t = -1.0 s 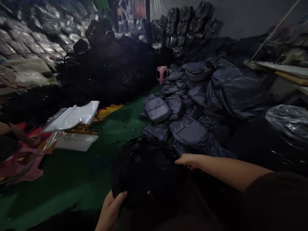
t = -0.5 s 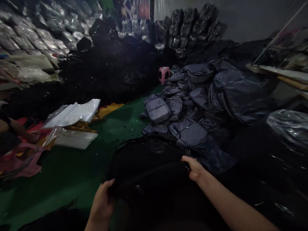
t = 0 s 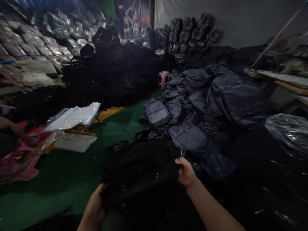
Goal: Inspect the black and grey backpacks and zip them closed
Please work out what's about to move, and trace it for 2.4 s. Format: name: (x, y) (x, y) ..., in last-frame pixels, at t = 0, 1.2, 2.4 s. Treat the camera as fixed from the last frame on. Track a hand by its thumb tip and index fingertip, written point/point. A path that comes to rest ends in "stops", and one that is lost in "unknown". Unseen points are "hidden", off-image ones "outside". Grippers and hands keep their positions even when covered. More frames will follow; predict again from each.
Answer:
black backpack: (143, 180) (151, 178) (157, 176)
left hand: (113, 184)/(114, 180) (119, 181)/(120, 178) (121, 170)/(123, 166)

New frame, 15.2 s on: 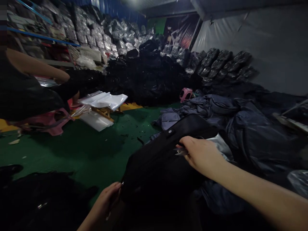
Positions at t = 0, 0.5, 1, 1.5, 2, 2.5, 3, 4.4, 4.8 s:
black backpack: (166, 166) (170, 166) (176, 167) (199, 174) (191, 174) (205, 174) (200, 173) (192, 172) (189, 172)
black thread snips: (181, 151) (199, 146) (262, 124) (302, 138) outside outside outside outside outside
left hand: (122, 184)/(121, 195) (124, 187)/(124, 184) unknown
right hand: (184, 150)/(184, 147) (202, 147)/(199, 141) (250, 125)/(250, 121) (269, 133)/(271, 134) (272, 137)/(276, 137) (278, 138)/(284, 138) (278, 139)/(286, 138) (279, 143)/(282, 140) (282, 149)/(284, 145)

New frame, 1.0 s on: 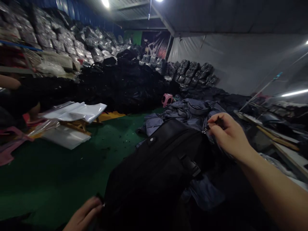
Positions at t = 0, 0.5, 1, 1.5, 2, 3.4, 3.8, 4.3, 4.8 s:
black backpack: (156, 175) (174, 177) (167, 180) (177, 177) (175, 176) (167, 178) (164, 178) (169, 180) (176, 181)
black thread snips: (218, 123) (238, 132) (242, 135) (250, 137) (250, 137) (250, 140) (256, 145) (259, 147) (248, 135)
right hand: (210, 124)/(210, 121) (219, 131)/(221, 131) (221, 134)/(224, 133) (224, 135)/(229, 134) (225, 135)/(230, 133) (225, 138)/(228, 135) (226, 143)/(228, 140) (225, 144)/(227, 142) (222, 134)/(222, 133)

